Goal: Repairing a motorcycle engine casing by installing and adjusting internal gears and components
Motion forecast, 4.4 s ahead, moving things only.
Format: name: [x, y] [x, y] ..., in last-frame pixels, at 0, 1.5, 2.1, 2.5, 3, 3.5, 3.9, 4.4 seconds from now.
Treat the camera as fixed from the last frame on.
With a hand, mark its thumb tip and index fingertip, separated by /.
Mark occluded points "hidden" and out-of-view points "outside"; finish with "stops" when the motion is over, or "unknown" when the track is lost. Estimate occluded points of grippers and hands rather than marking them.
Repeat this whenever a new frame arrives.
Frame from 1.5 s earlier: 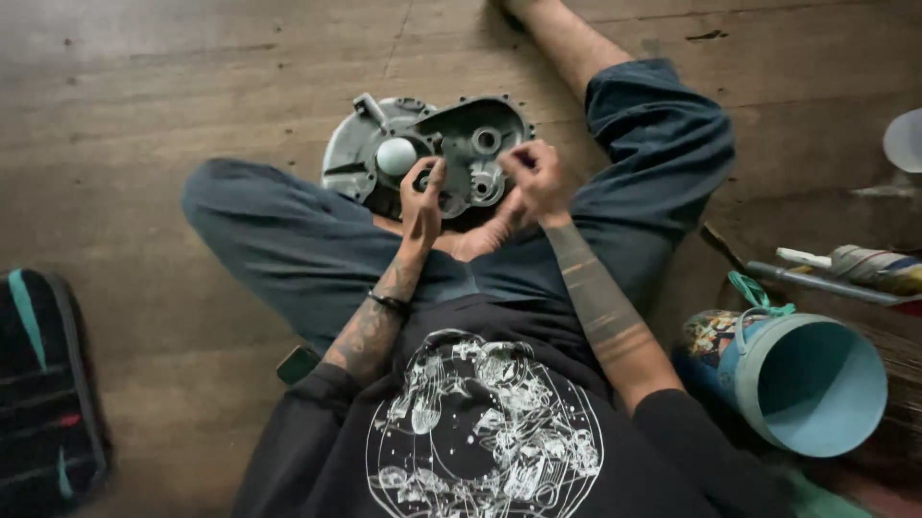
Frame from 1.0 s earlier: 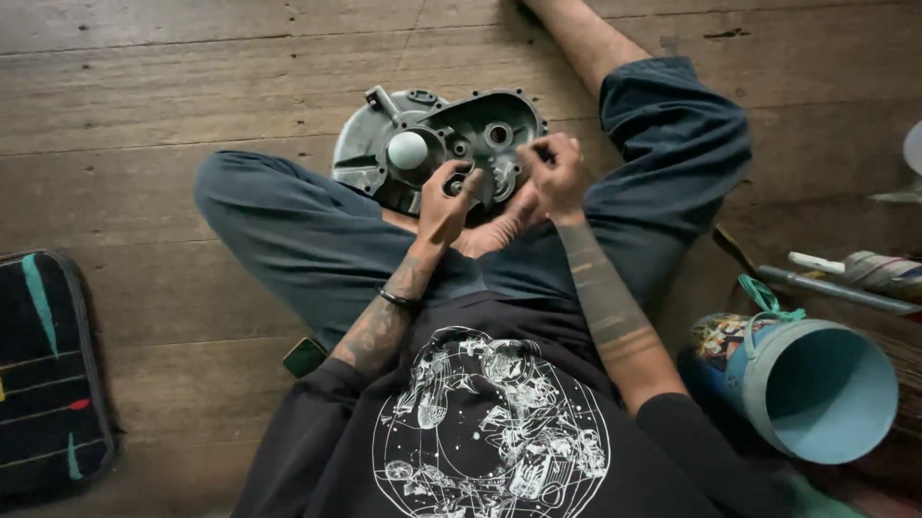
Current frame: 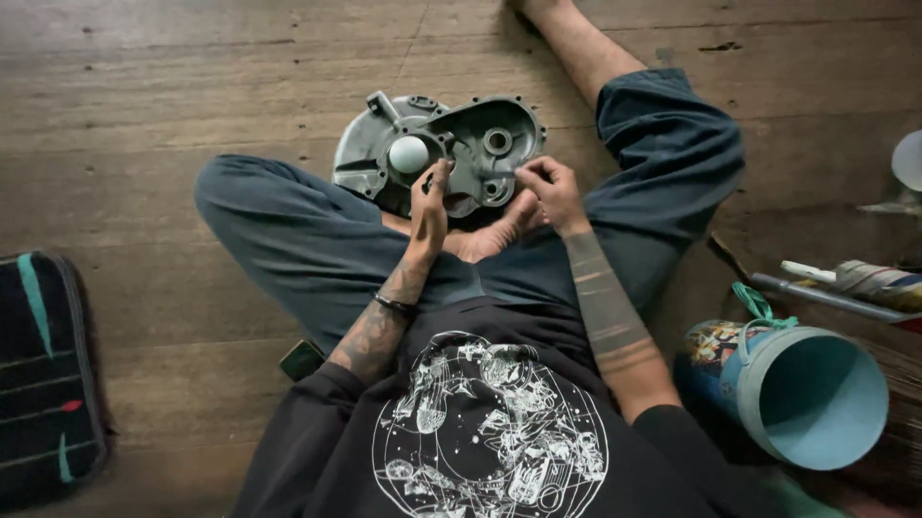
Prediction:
small dark blue brush: [501, 173] [524, 172] [508, 173] [524, 159] [519, 166] [516, 164] [515, 175] [522, 168]
left hand: [447, 166]/[462, 172] [445, 166]/[453, 159] stops

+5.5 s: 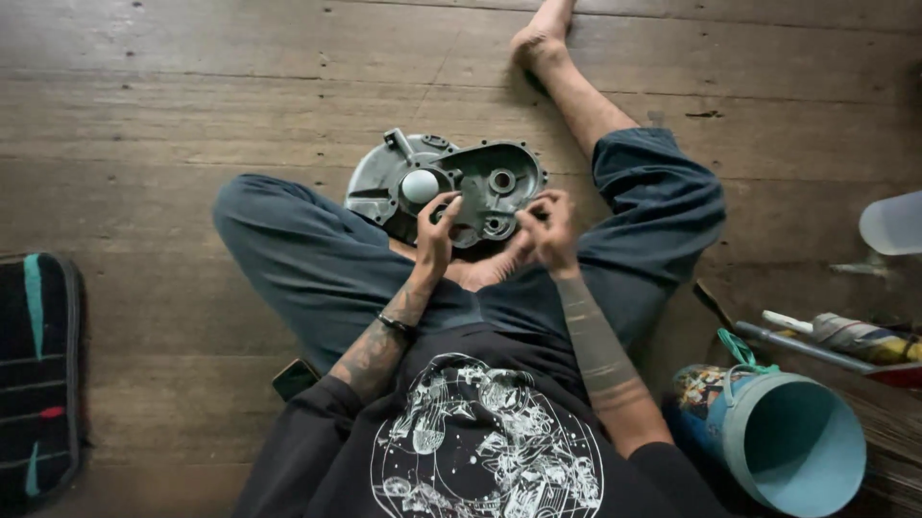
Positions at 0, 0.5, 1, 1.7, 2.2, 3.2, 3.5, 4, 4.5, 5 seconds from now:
small dark blue brush: [511, 213] [519, 204] [522, 193] [515, 200] [516, 206] [515, 215] [508, 219] [514, 220] [522, 211] [522, 207]
left hand: [464, 201]/[465, 194] [469, 201]/[471, 196] [474, 206]/[474, 198] [470, 204]/[475, 200] [457, 200]/[467, 201] [452, 197]/[460, 200] [456, 196]/[465, 197] [450, 195]/[460, 198] [439, 189]/[451, 191] [434, 193]/[443, 189]

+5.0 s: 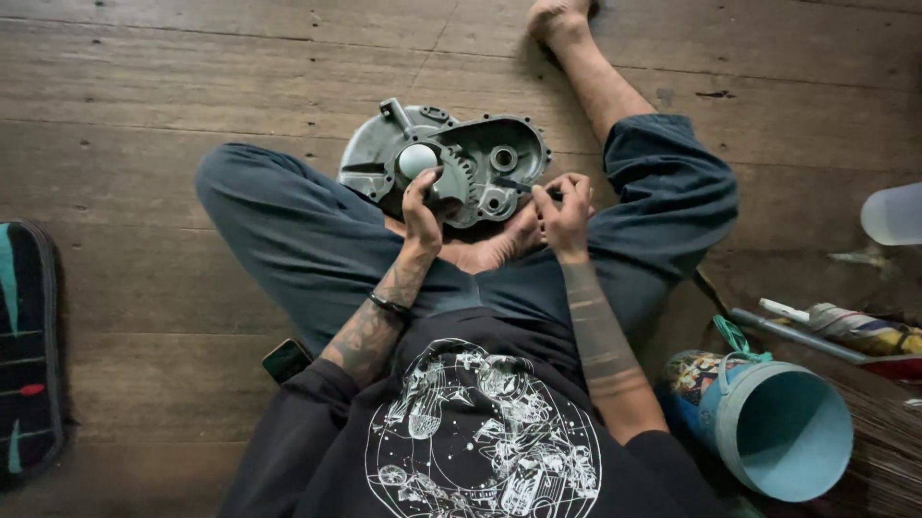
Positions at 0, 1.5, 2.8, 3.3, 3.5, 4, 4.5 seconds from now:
toothed sector gear with shaft: [452, 180] [460, 188] [466, 189] stops
left hand: [431, 172]/[441, 167] [444, 173]/[453, 173] [452, 177]/[460, 176] [454, 180]/[461, 181] stops

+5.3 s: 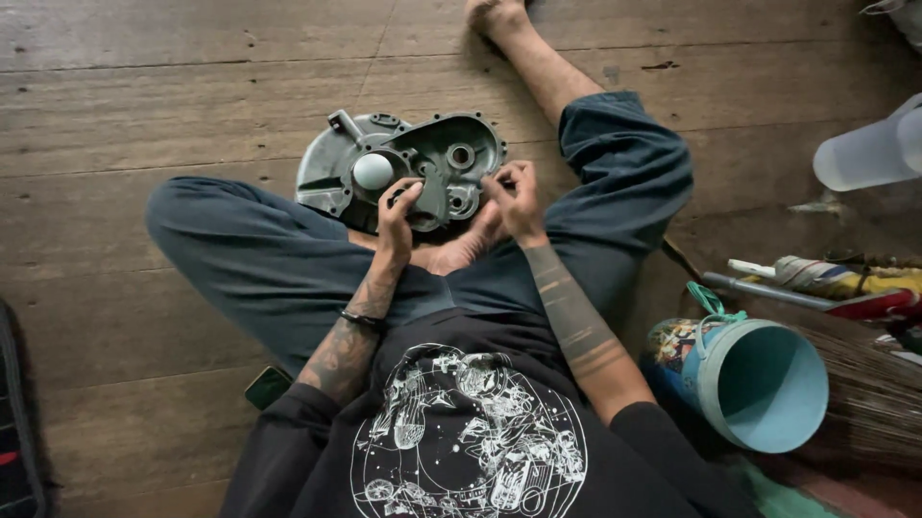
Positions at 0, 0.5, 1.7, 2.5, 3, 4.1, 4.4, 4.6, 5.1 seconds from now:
toothed sector gear with shaft: [431, 194] [430, 194] [429, 195] [433, 195] [429, 195] [431, 197] [433, 197] [421, 185] [397, 183]
small dark blue brush: [474, 180] [477, 177] [473, 182] [482, 183] [480, 188] [482, 182] [484, 180] [501, 174] [493, 130]
left hand: [420, 185]/[426, 183] [414, 186]/[421, 187] [422, 189]/[425, 184] [429, 186]/[432, 182] [425, 182]/[428, 183] [422, 189]/[422, 183] [421, 188]/[424, 183] [398, 177]/[413, 172] [367, 178]/[386, 175]
right hand: [486, 176]/[498, 182] [487, 176]/[499, 182] [484, 180]/[497, 187] [491, 182]/[504, 190] [488, 184]/[503, 191] [491, 180]/[502, 191] [498, 176]/[502, 188] [513, 166]/[513, 182] [475, 143]/[504, 130]

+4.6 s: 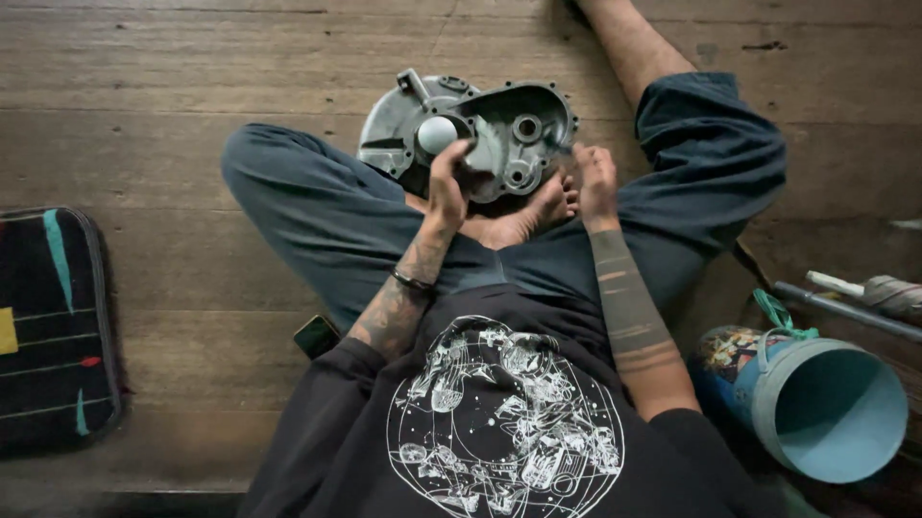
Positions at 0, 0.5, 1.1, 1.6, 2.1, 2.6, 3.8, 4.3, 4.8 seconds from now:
toothed sector gear with shaft: [483, 152] [459, 148] [466, 155] [485, 156] [482, 149] [476, 147] [505, 125] [493, 144] [490, 155]
small dark blue brush: [566, 150] [564, 102] [560, 93] [558, 97] [580, 97] [533, 127] [547, 81] [493, 113] [484, 125]
grey metal engine casing: [465, 137] [465, 135] [464, 130] [453, 127] [443, 121] [443, 121] [442, 134] [433, 139] [434, 141]
left hand: [461, 142]/[476, 138] [430, 140]/[449, 139] [436, 144]/[459, 139] [455, 142]/[471, 140] [429, 133]/[478, 134] [434, 139]/[474, 131] [415, 134]/[427, 121] stops
right hand: [581, 142]/[579, 159] [543, 114]/[576, 102] [568, 109]/[576, 109] [560, 119]/[562, 116] [560, 109]/[567, 108] [502, 158]/[532, 159] [513, 106]/[546, 106] [491, 136]/[507, 132] [498, 146]/[511, 142]

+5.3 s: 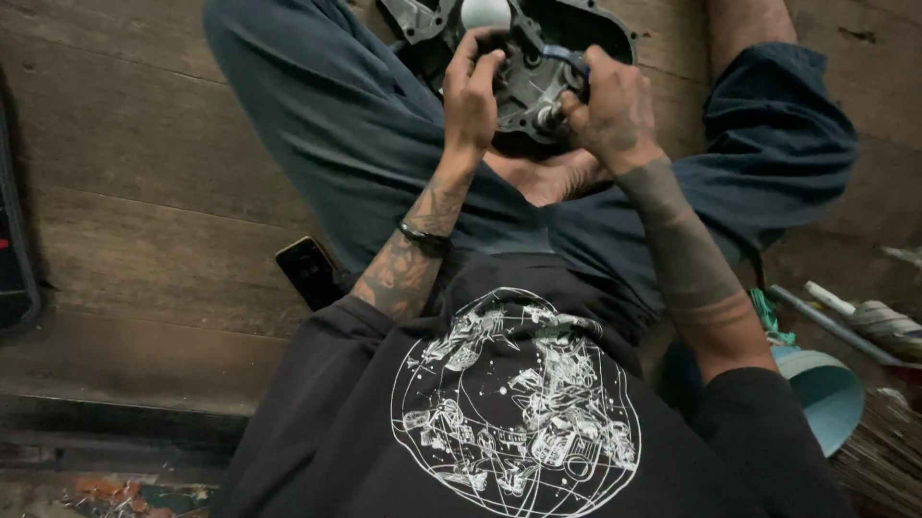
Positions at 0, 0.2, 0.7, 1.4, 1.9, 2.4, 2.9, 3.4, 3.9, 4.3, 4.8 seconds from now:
small dark blue brush: [560, 55] [558, 51] [552, 52] [560, 45] [551, 96] [554, 107] [562, 92] [561, 71] [625, 85] [574, 87] [612, 62]
left hand: [493, 50]/[508, 38] [490, 51]/[505, 38] [490, 51]/[503, 38] [468, 49]/[477, 31] [469, 48]/[478, 34] [467, 46]/[477, 26] [468, 48]/[476, 29] [470, 47]/[479, 30] [525, 81]/[518, 60] [527, 89]/[523, 70] [534, 84]/[535, 71]
right hand: [567, 93]/[589, 82] [569, 88]/[588, 74] [561, 96]/[582, 83] [563, 101]/[595, 75] [585, 112]/[586, 81] [574, 114]/[581, 94] [586, 112]/[584, 91] [578, 101]/[589, 75] [596, 108]/[623, 94] [589, 111]/[595, 89] [595, 110]/[620, 84]

